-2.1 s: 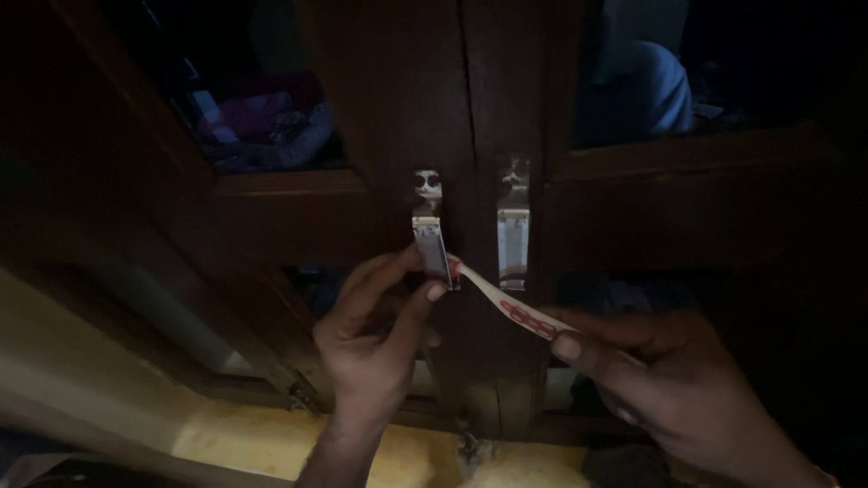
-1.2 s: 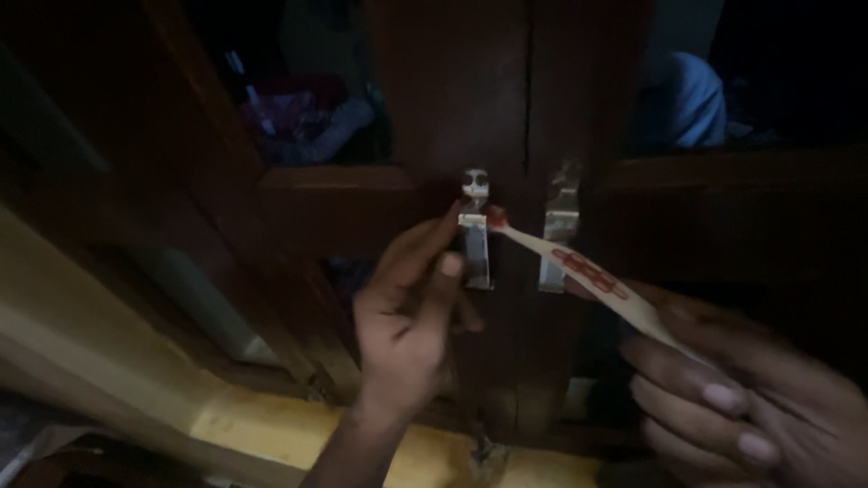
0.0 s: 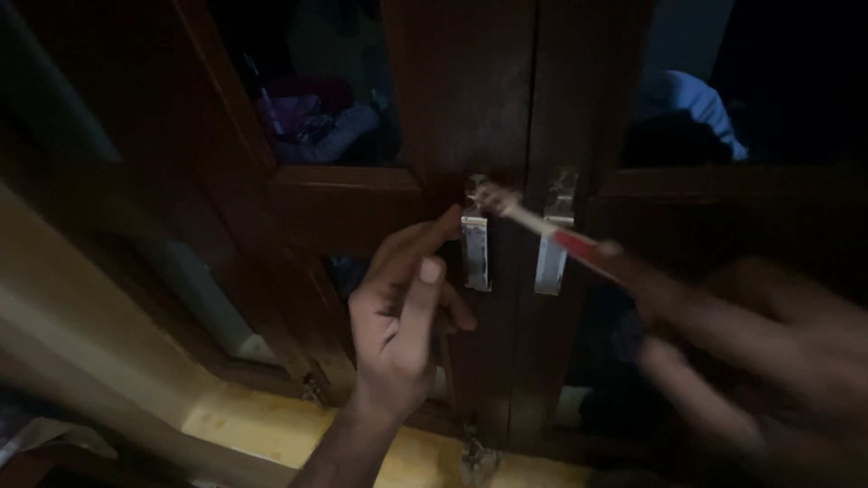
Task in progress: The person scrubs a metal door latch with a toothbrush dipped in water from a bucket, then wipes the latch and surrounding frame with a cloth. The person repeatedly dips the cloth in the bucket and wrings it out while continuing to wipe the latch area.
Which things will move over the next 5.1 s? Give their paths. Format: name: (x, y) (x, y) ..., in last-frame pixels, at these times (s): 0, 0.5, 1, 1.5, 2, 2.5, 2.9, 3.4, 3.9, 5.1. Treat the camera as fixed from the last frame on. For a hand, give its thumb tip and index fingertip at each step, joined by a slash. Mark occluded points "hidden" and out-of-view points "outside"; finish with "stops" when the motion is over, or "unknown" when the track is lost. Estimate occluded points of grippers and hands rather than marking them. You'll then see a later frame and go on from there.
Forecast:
red and white toothbrush: (583, 248) (583, 249) (549, 309) (543, 292) (560, 285) (554, 313) (554, 303) (550, 306) (554, 320) (589, 176)
left hand: (431, 263)/(456, 220) (427, 264)/(445, 231) (444, 277)/(459, 266) (434, 281)/(450, 268) (427, 286)/(447, 269) (454, 301)/(448, 284) (463, 306)/(454, 288) (453, 314)/(449, 292) (443, 317)/(445, 296) (433, 291)/(443, 260)
right hand: (654, 329)/(651, 257) (634, 327)/(625, 264) (618, 360)/(590, 314) (608, 358)/(576, 314) (615, 351)/(588, 309) (604, 348)/(587, 318) (597, 344)/(577, 309) (586, 343)/(564, 307) (611, 366)/(585, 327) (643, 223)/(594, 167)

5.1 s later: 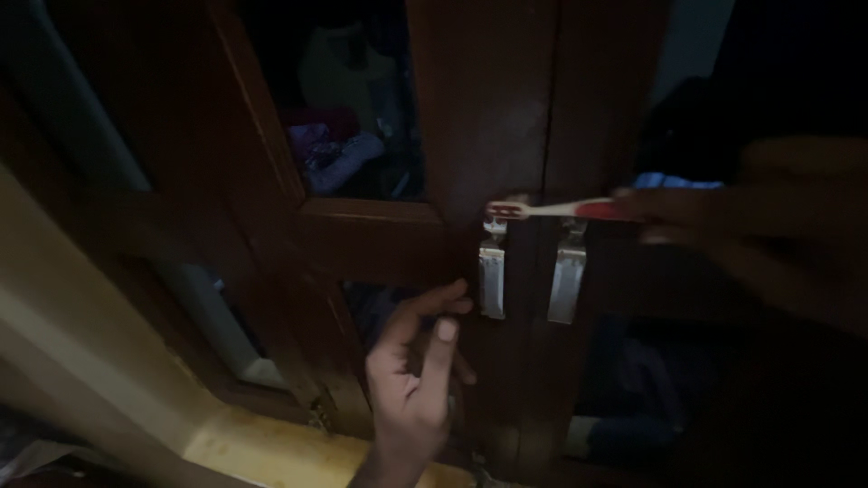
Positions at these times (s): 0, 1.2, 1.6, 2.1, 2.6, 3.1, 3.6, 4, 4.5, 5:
red and white toothbrush: (597, 210) (529, 294) (517, 278) (508, 290) (518, 273) (517, 336) (535, 348) (558, 356) (534, 309) (548, 420)
left hand: (447, 317)/(456, 287) (479, 319)/(476, 281) (475, 321)/(474, 285) (464, 318)/(466, 280) (457, 309)/(449, 259) (466, 313)/(465, 268) (475, 354)/(468, 305) (472, 343)/(473, 310) (464, 346)/(474, 313) (443, 372)/(462, 389)
right hand: (649, 256)/(601, 202) (533, 361)/(543, 313) (522, 347)/(532, 295) (514, 347)/(524, 294) (559, 344)/(538, 276) (546, 409)/(520, 342) (581, 436)/(541, 357) (606, 429)/(578, 360) (579, 369)/(552, 310) (583, 462)/(564, 412)

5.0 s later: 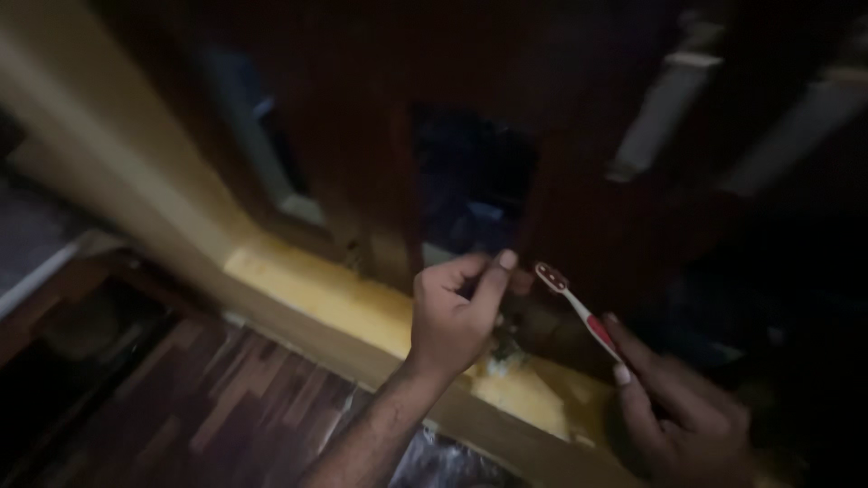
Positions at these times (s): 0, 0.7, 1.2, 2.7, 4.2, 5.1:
red and white toothbrush: (597, 327) (395, 284) (401, 286) (738, 459) hidden hidden
grey cleaning cloth: (664, 424) (664, 424) (664, 424) (664, 424) (695, 388) (670, 149)
left hand: (506, 258)/(520, 279) (353, 283)/(351, 270) (359, 271)/(368, 266) (573, 416)/(578, 381) (685, 420)/(685, 370) (626, 127)/(692, 76)
right hand: (623, 371)/(618, 323) (414, 316)/(402, 283) (424, 319)/(412, 285) outside (807, 420)/(800, 375) (657, 193)/(761, 111)

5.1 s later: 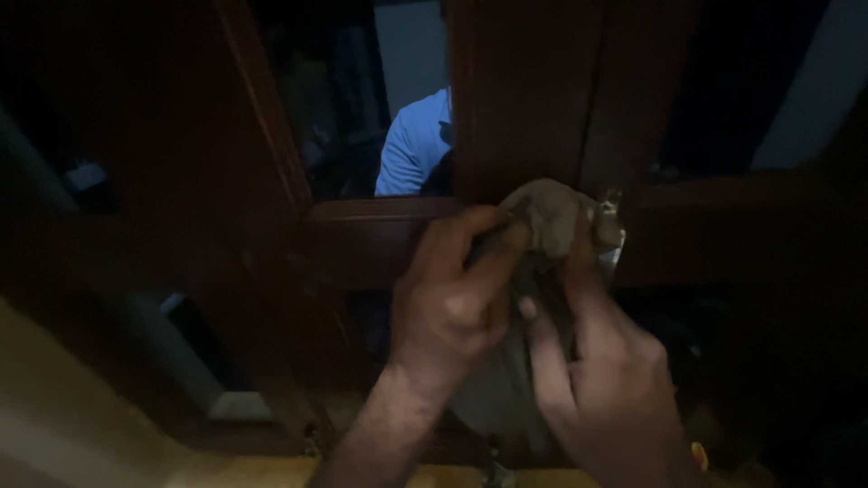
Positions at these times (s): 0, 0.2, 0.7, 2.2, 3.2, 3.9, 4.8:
grey cleaning cloth: (526, 278) (531, 300) (530, 273) (524, 318) (505, 404) (517, 395) (508, 462)
left hand: (493, 263)/(518, 226) (525, 297)/(546, 261) (503, 255)/(515, 223) (510, 339)/(506, 324) (488, 415)/(493, 389) (492, 393)/(503, 374) (487, 464)/(485, 437)
right hand: (536, 304)/(572, 229) (539, 333)/(558, 287) (526, 326)/(572, 241) (516, 392)/(540, 319) (503, 453)/(507, 391) (537, 408)/(524, 379) (525, 482)/(528, 448)

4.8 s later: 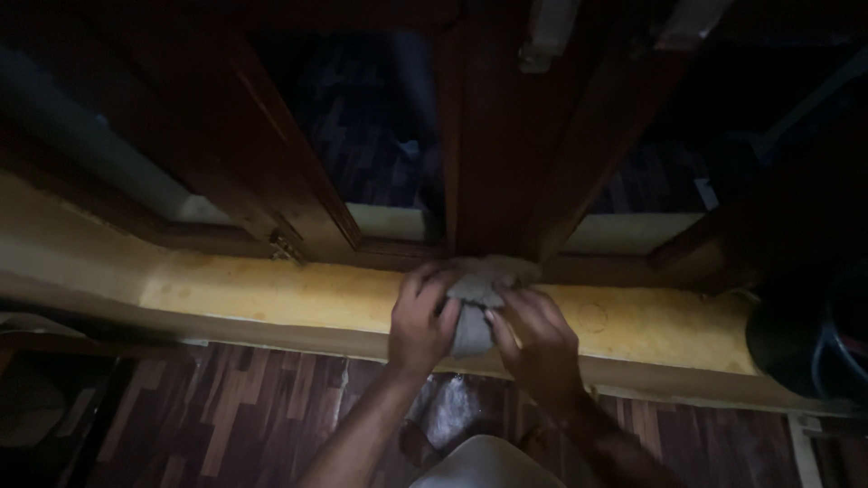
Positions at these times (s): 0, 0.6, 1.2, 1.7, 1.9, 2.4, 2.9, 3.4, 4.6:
grey cleaning cloth: (477, 298) (475, 305) (478, 296) (472, 304) (468, 306) (472, 306) (474, 311) (464, 321) (257, 266)
left hand: (455, 298)/(456, 273) (455, 289)/(456, 264) (450, 305)/(450, 287) (453, 294)/(456, 271) (449, 294)/(454, 275) (450, 292)/(448, 273) (447, 297)/(449, 281) (442, 305)/(446, 290) (272, 250)/(261, 234)
right hand: (492, 316)/(500, 287) (491, 293)/(498, 279) (503, 309)/(506, 293) (473, 303)/(490, 284) (472, 302)/(485, 282) (461, 315)/(484, 291) (492, 318)/(502, 301) (475, 325)/(469, 303) (280, 268)/(285, 231)

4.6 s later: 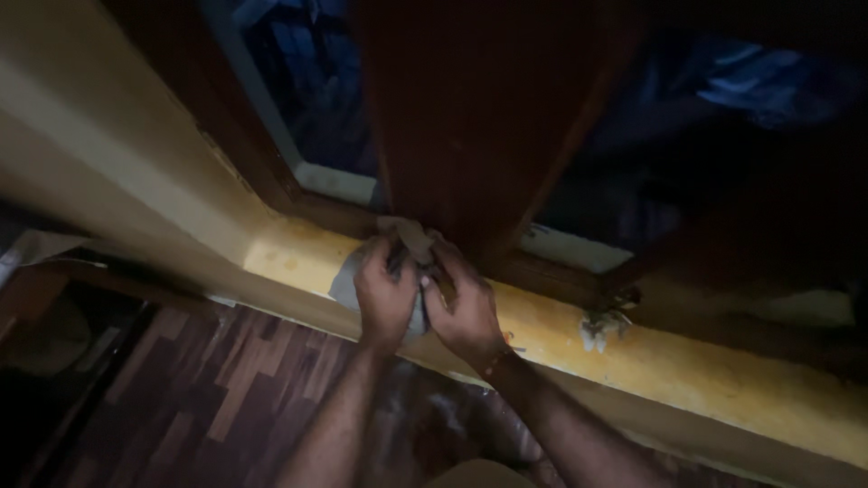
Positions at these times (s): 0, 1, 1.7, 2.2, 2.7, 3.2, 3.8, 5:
grey cleaning cloth: (396, 268) (424, 284) (459, 302) (509, 211) outside hidden hidden (843, 304)
left hand: (410, 254)/(401, 234) (420, 266)/(412, 248) (442, 287)/(432, 270) (470, 260)/(476, 210) (629, 57)/outside unknown
right hand: (425, 277)/(435, 240) (440, 293)/(450, 265) (461, 319)/(463, 281) (485, 273)/(515, 218) (561, 143)/(632, 29) unknown

